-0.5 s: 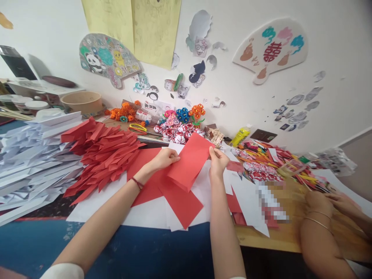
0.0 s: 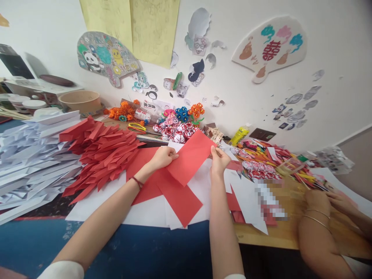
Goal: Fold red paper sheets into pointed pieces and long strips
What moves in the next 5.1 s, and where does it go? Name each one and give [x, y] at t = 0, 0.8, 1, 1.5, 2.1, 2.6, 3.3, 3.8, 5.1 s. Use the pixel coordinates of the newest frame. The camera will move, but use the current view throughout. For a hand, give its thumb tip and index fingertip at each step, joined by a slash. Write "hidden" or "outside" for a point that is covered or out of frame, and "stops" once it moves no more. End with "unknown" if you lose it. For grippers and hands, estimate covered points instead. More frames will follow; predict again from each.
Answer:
creased red paper sheet: [191, 158] [195, 155] [194, 154] [194, 153] [175, 162] [172, 171] [181, 170] [189, 162] [182, 176]
left hand: [178, 156]/[173, 160] [177, 155]/[174, 159] [174, 154]/[172, 158] [168, 145]/[165, 151] [168, 146]/[168, 149] [177, 154]/[177, 157] [173, 156]/[172, 159] [167, 149]/[166, 152] [176, 153]/[178, 156]
right hand: [214, 146]/[211, 148] [219, 147]/[216, 149] [218, 147]/[215, 149] [216, 147]/[215, 150] [199, 149]/[198, 149] [181, 155]/[179, 154] [196, 154]/[192, 158] [206, 154]/[203, 156] [186, 159]/[183, 160]

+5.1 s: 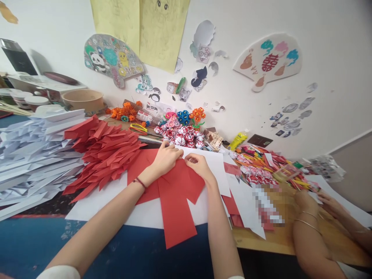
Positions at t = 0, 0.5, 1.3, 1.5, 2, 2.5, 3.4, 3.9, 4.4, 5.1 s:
creased red paper sheet: [183, 178] [180, 171] [180, 156] [183, 149] [186, 145] [190, 145] [194, 153] [196, 141] [196, 141] [194, 145]
left hand: [179, 156]/[180, 158] [169, 148]/[173, 152] [166, 141]/[169, 143] [168, 138]/[168, 139] [171, 139]/[169, 141] [189, 161]/[188, 150] [191, 156]/[192, 155] [173, 139]/[172, 138] [170, 139]/[170, 138] [189, 151]/[191, 144]
right hand: [188, 162]/[185, 162] [193, 165]/[191, 166] [204, 164]/[203, 165] [203, 157]/[201, 156] [195, 155]/[190, 158] [195, 152]/[193, 157] [193, 154]/[197, 149] [214, 152]/[216, 149] [215, 151]/[217, 147] [201, 151]/[199, 143]

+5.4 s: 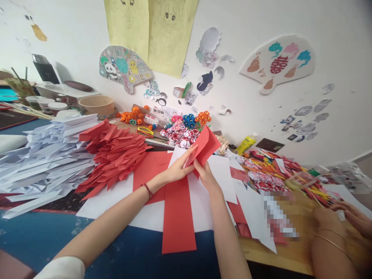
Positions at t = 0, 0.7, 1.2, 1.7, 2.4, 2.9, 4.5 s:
left hand: [197, 165]/[198, 145] [190, 150]/[192, 145] [186, 147]/[186, 148] [191, 156]/[195, 150] [195, 169]/[201, 150] [191, 168]/[201, 151] [191, 167]/[200, 149]
right hand: [195, 159]/[196, 146] [213, 152]/[210, 144] [218, 154]/[216, 147] [208, 159]/[205, 148] [201, 162]/[199, 150] [206, 160]/[204, 147] unknown

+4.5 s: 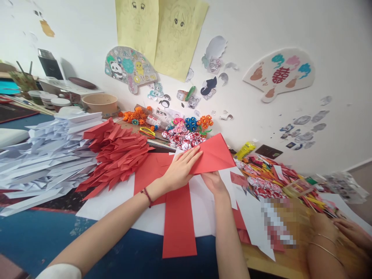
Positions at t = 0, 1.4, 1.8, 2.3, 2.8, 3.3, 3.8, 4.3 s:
creased red paper sheet: [210, 156] [199, 154] [202, 162] [195, 164] [183, 182] [180, 182] [182, 184] [186, 190]
left hand: [193, 170]/[204, 153] [181, 142]/[185, 147] [194, 158]/[193, 156] [188, 152]/[186, 158] [181, 164]/[179, 169] [185, 165]/[180, 168] stops

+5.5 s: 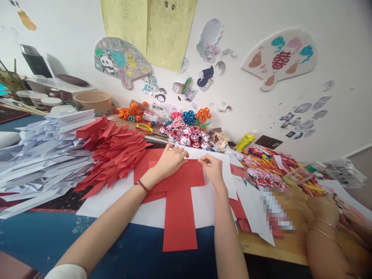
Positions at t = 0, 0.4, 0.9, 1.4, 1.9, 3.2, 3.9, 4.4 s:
creased red paper sheet: [179, 175] [185, 178] [195, 170] [201, 155] [196, 157] [195, 150] [187, 178] [182, 183]
left hand: [186, 158]/[186, 160] [183, 160]/[183, 163] [177, 156]/[177, 158] [185, 156]/[187, 152] [194, 165]/[194, 161] [178, 133]/[175, 140] [187, 147]/[184, 151] [175, 151]/[174, 149]
right hand: [200, 159]/[199, 162] [208, 159]/[206, 162] [221, 159]/[219, 160] [223, 157]/[221, 159] [216, 156]/[215, 157] [217, 153]/[210, 150] [201, 150]/[198, 148] [202, 154]/[198, 156]

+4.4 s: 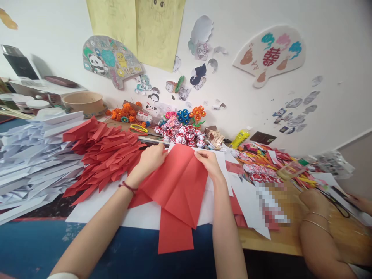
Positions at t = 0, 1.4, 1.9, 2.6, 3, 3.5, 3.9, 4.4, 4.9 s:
creased red paper sheet: [177, 183] [176, 200] [176, 195] [185, 175] [186, 176] [187, 175] [186, 175] [186, 171] [187, 167]
left hand: [169, 151]/[168, 149] [186, 158]/[186, 160] [185, 154]/[184, 156] [168, 151]/[167, 151] [172, 152]/[169, 156] [171, 153]/[166, 160] [172, 160]/[165, 166] stops
right hand: [196, 153]/[193, 154] [189, 159]/[186, 161] [190, 156]/[187, 158] [203, 152]/[200, 152] [193, 156]/[193, 159] [193, 155]/[194, 158] [194, 156]/[194, 158] stops

